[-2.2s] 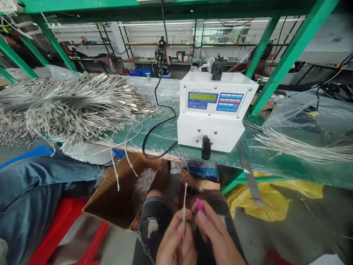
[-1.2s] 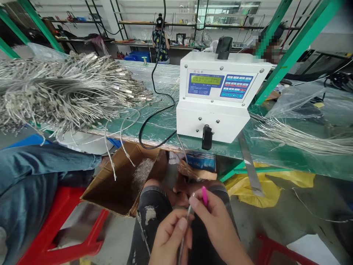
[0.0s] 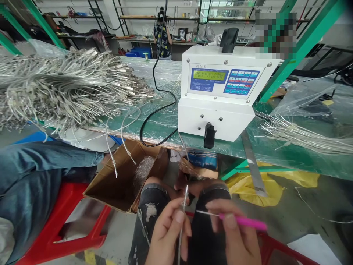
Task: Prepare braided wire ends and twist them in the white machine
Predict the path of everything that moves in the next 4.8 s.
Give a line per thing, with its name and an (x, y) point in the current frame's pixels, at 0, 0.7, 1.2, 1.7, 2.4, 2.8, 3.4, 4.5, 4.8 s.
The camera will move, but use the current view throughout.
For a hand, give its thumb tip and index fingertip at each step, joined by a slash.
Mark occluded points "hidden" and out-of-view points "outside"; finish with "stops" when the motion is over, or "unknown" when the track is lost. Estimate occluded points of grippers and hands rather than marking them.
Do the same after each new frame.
pink-handled pick tool: (234, 219) (208, 238) (206, 240) (211, 228) (209, 240) (210, 239) (213, 245) (224, 238) (214, 245)
left hand: (182, 208)/(188, 201) (184, 211)/(184, 196) (183, 211)/(183, 194) (184, 217)/(188, 200) (184, 212)/(184, 197) (182, 213)/(186, 198) (184, 213)/(186, 200) (184, 212)/(188, 201) (185, 211)/(185, 200)
right hand: (224, 211)/(208, 207) (194, 230)/(185, 221) (194, 227)/(183, 218) (202, 214)/(192, 204) (197, 230)/(187, 222) (198, 225)/(186, 218) (203, 234)/(192, 226) (212, 223)/(201, 218) (200, 232)/(189, 225)

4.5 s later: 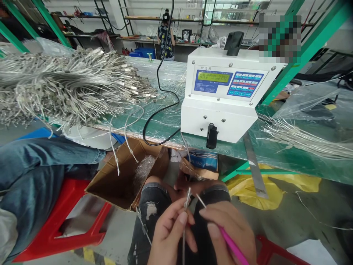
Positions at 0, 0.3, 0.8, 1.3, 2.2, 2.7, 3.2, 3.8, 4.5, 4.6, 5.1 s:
silver braided wire: (185, 211) (185, 209) (185, 209) (189, 213) (174, 203) (176, 204) (176, 204) (178, 205) (185, 213) (181, 212) (178, 206)
pink-handled pick tool: (225, 235) (215, 242) (214, 239) (222, 224) (201, 235) (201, 234) (202, 232) (206, 231) (221, 207) (227, 206) (209, 236)
left hand: (186, 210)/(189, 199) (187, 208)/(186, 198) (188, 209)/(187, 198) (188, 214)/(193, 205) (175, 201)/(174, 191) (176, 203)/(176, 192) (178, 204)/(176, 193) (179, 206)/(181, 193) (184, 212)/(189, 201) (182, 210)/(187, 200) (180, 207)/(180, 196)
right hand: (214, 221)/(203, 215) (201, 229)/(191, 222) (202, 227)/(191, 221) (212, 209)/(202, 202) (190, 228)/(179, 215) (190, 225)/(178, 212) (190, 223)/(179, 212) (195, 218)/(184, 210) (209, 196)/(199, 188) (213, 196)/(204, 188) (196, 226)/(184, 218)

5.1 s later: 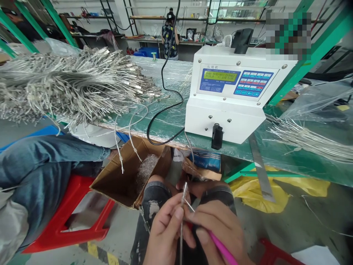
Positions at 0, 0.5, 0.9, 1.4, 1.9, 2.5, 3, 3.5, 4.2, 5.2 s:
silver braided wire: (182, 206) (182, 207) (186, 211) (183, 206) (182, 206) (185, 209) (190, 215) (185, 207) (184, 209) (192, 216)
pink-handled pick tool: (215, 239) (213, 235) (232, 215) (215, 241) (216, 243) (220, 236) (245, 215) (217, 242) (221, 243) (225, 221)
left hand: (184, 208)/(184, 196) (183, 210)/(185, 197) (186, 211)/(189, 200) (186, 207)/(184, 197) (185, 206)/(183, 196) (187, 211)/(189, 198) (189, 215)/(193, 205) (186, 210)/(186, 198) (185, 210)/(187, 199) (191, 215)/(196, 203)
right hand: (202, 228)/(190, 219) (201, 219)/(190, 214) (218, 204)/(207, 195) (202, 230)/(191, 223) (204, 232)/(191, 226) (207, 220)/(195, 216) (227, 200)/(217, 194) (205, 231)/(193, 226) (208, 228)/(196, 226) (213, 208)/(202, 203)

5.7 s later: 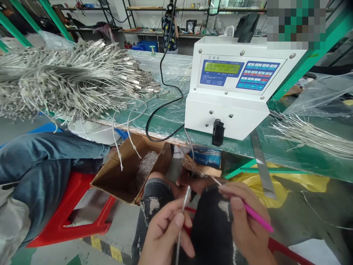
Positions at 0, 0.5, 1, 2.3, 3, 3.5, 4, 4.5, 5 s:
silver braided wire: (183, 211) (180, 206) (181, 208) (183, 207) (191, 216) (190, 213) (187, 218) (183, 222) (189, 222)
pink-handled pick tool: (245, 207) (215, 241) (215, 242) (216, 241) (218, 219) (217, 198) (220, 205) (206, 204) (216, 198)
left hand: (185, 212)/(189, 203) (183, 206)/(184, 197) (184, 208)/(185, 200) (186, 208)/(187, 201) (195, 218)/(196, 213) (194, 213)/(197, 214) unknown
right hand: (233, 196)/(221, 191) (201, 230)/(190, 222) (203, 232)/(191, 223) (202, 227)/(190, 221) (207, 205)/(196, 201) (208, 192)/(200, 188) (209, 196)/(199, 193) (187, 203)/(185, 207) (197, 196)/(198, 206)

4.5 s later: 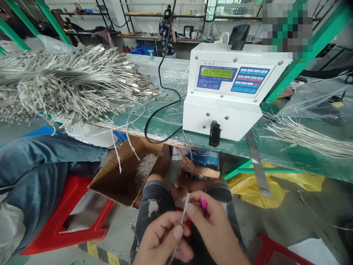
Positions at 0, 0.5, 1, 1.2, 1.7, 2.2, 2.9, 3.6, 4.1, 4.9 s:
silver braided wire: (181, 222) (187, 221) (181, 221) (183, 221) (183, 220) (178, 212) (177, 205) (178, 205) (182, 211) (179, 209)
pink-handled pick tool: (204, 203) (213, 197) (222, 188) (203, 199) (207, 199) (225, 195) (212, 238) (209, 239) (213, 233) (233, 204)
left hand: (185, 222)/(188, 230) (192, 222)/(192, 219) (185, 222)/(186, 221) (186, 223)/(189, 229) (187, 224)/(188, 223) (182, 214)/(183, 208) (181, 207)/(178, 197) (182, 207)/(179, 198) (186, 213)/(187, 203) (185, 212)/(184, 204)
right hand: (185, 203)/(183, 206) (195, 196)/(196, 206) (210, 186)/(204, 189) (185, 202)/(183, 201) (191, 197)/(190, 208) (214, 189)/(200, 189) (198, 232)/(187, 226) (195, 229)/(184, 223) (201, 218)/(189, 214) (222, 196)/(211, 192)

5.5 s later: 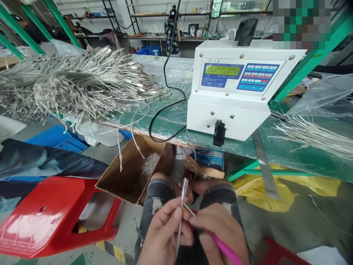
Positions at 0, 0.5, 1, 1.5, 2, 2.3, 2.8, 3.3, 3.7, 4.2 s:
silver braided wire: (181, 206) (181, 207) (182, 208) (182, 208) (182, 208) (183, 208) (193, 217) (186, 210) (185, 213) (195, 224)
pink-handled pick tool: (216, 239) (214, 242) (215, 236) (217, 243) (217, 241) (218, 239) (217, 213) (217, 221) (225, 231) (226, 211)
left hand: (186, 206)/(186, 199) (185, 206)/(186, 200) (184, 209)/(186, 203) (184, 207)/(185, 200) (186, 210)/(187, 202) (186, 210)/(187, 202) (198, 218)/(199, 215) (192, 212)/(193, 208) (192, 212)/(191, 209) (200, 226)/(199, 225)
right hand: (202, 236)/(192, 222) (201, 235)/(190, 223) (203, 227)/(190, 219) (204, 235)/(192, 226) (206, 230)/(193, 221) (205, 226)/(193, 218) (208, 201)/(198, 198) (208, 211)/(199, 205) (215, 218)/(204, 213) (218, 196)/(208, 189)

